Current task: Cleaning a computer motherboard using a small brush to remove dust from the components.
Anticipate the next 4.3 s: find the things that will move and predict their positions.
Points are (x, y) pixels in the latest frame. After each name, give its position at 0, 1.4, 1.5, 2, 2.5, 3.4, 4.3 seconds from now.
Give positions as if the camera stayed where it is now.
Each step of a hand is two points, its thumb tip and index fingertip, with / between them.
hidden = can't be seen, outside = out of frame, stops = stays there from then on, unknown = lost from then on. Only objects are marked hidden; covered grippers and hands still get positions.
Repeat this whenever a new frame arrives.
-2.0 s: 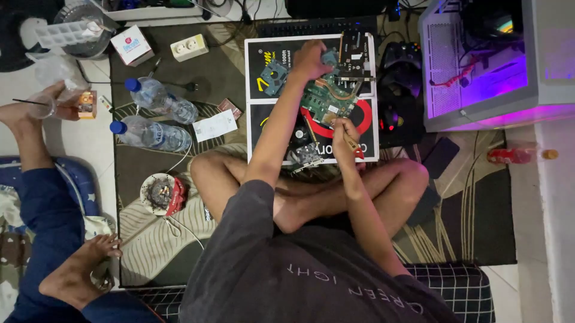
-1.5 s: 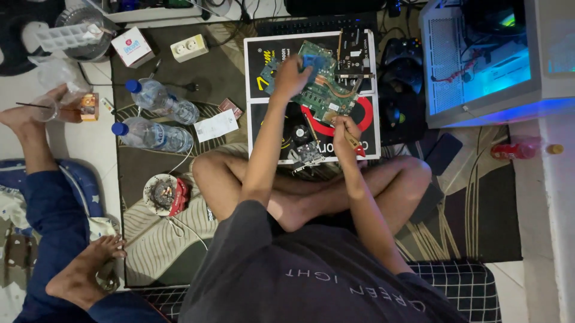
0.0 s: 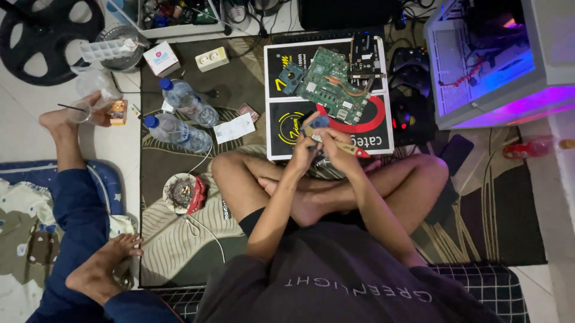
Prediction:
small wooden paintbrush with red tip: (337, 144) (367, 203) (368, 198) (350, 152) (364, 122) (352, 114) (340, 110)
small blue circuit board: (317, 127) hidden hidden hidden (287, 153) (320, 97) (308, 96)
left hand: (316, 139)/(320, 123) (307, 213)/(329, 181) (290, 229)/(303, 179) (289, 181)/(289, 166) (284, 155)/(295, 147) (330, 88)/(332, 79) (309, 88)/(305, 97)
right hand: (322, 132)/(314, 131) (354, 183)/(333, 182) (351, 183)/(331, 182) (334, 140)/(320, 142) (350, 113)/(348, 104) (344, 105)/(337, 101) (329, 103)/(323, 101)

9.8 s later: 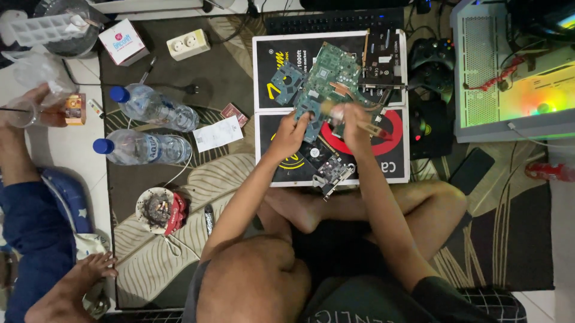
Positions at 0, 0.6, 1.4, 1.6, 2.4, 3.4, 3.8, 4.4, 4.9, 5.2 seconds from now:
right hand: (345, 104)/(330, 111) (346, 103)/(333, 105) (349, 101)/(334, 105) (344, 106)/(328, 115) (341, 110)/(326, 121) (335, 115)/(329, 127) (340, 111)/(328, 124) (340, 109)/(331, 117) (334, 119)/(329, 131) (333, 119)/(328, 126)

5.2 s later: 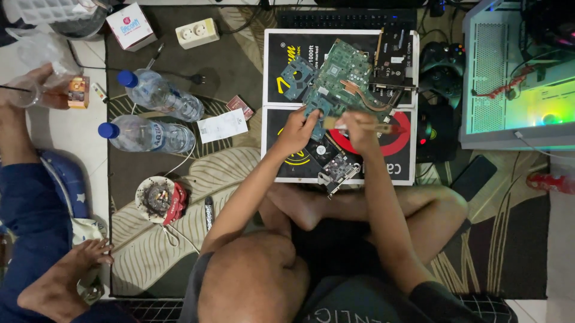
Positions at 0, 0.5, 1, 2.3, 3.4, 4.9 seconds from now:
right hand: (341, 114)/(335, 121) (336, 114)/(332, 124) (350, 100)/(340, 107) (342, 112)/(336, 123) (338, 115)/(336, 124) (348, 110)/(339, 121)

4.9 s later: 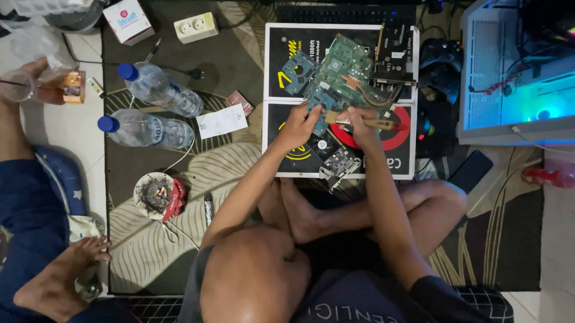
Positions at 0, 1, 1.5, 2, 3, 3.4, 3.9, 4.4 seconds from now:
right hand: (348, 108)/(339, 119) (352, 105)/(341, 109) (345, 108)/(336, 114) (344, 113)/(337, 121) (354, 101)/(342, 106) (351, 106)/(341, 118) (357, 99)/(342, 108) (349, 110)/(338, 122)

